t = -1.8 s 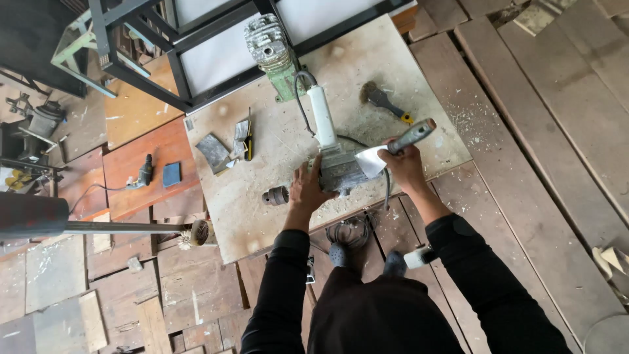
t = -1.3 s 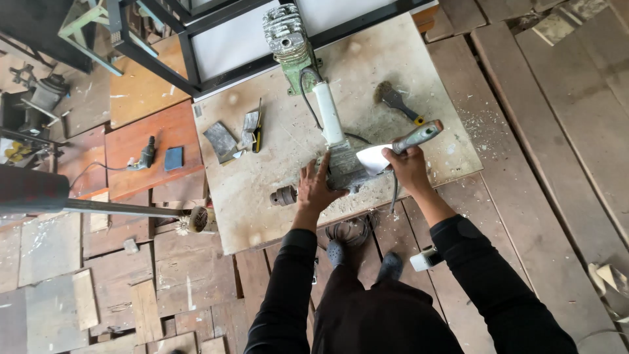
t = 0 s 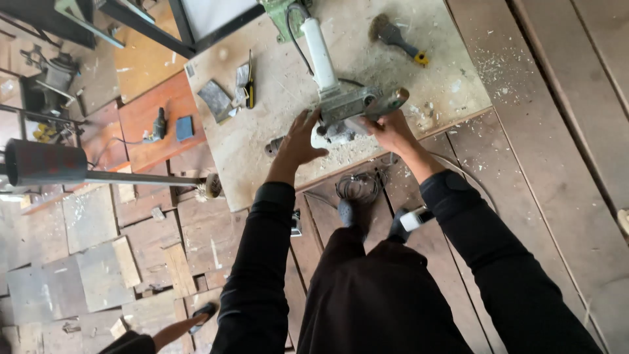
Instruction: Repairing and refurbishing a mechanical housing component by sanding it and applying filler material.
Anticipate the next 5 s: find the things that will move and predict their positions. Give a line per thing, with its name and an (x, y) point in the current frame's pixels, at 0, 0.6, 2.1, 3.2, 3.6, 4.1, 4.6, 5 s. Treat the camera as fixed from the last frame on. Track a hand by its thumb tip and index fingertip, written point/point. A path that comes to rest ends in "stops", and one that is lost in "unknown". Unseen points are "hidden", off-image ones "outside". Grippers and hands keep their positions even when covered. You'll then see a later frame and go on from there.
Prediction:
putty knife with dark green handle: (376, 110) (372, 125) (430, 100) (427, 101) (418, 97) (427, 100) (420, 96) (414, 100)
left hand: (328, 154)/(317, 106) (314, 155)/(322, 118) (339, 170)/(336, 133) (383, 156)/(361, 122) (385, 156)/(359, 127) stops
right hand: (362, 118)/(364, 117) (356, 130)/(359, 126) (411, 98)/(419, 99) (411, 88)/(405, 94) (393, 93)/(399, 94) (401, 97)/(410, 97) (393, 95)/(401, 92) (388, 100)/(396, 102)

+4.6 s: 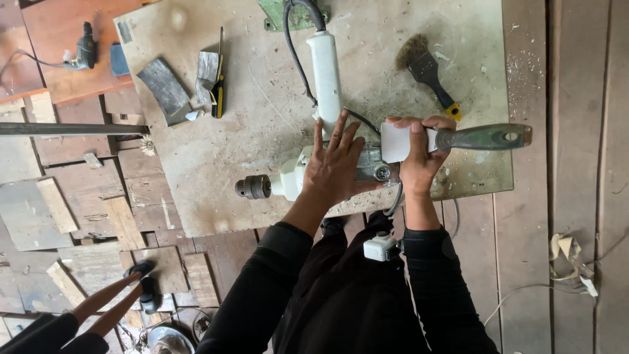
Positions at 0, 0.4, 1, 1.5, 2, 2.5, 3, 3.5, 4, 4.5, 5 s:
putty knife with dark green handle: (450, 140) (440, 138) (452, 144) (448, 138) (441, 149) (449, 144) (448, 138) (435, 136) (439, 139) (443, 137) (445, 128)
right hand: (414, 124)/(425, 124) (406, 131)/(414, 129) (405, 142)/(410, 141) (405, 141)/(407, 134) (399, 143)/(397, 140) (404, 141)/(399, 143) (403, 141)/(397, 141) (387, 139)/(380, 142) (393, 144)/(387, 144) (397, 139)/(389, 137) (396, 138)/(386, 143)

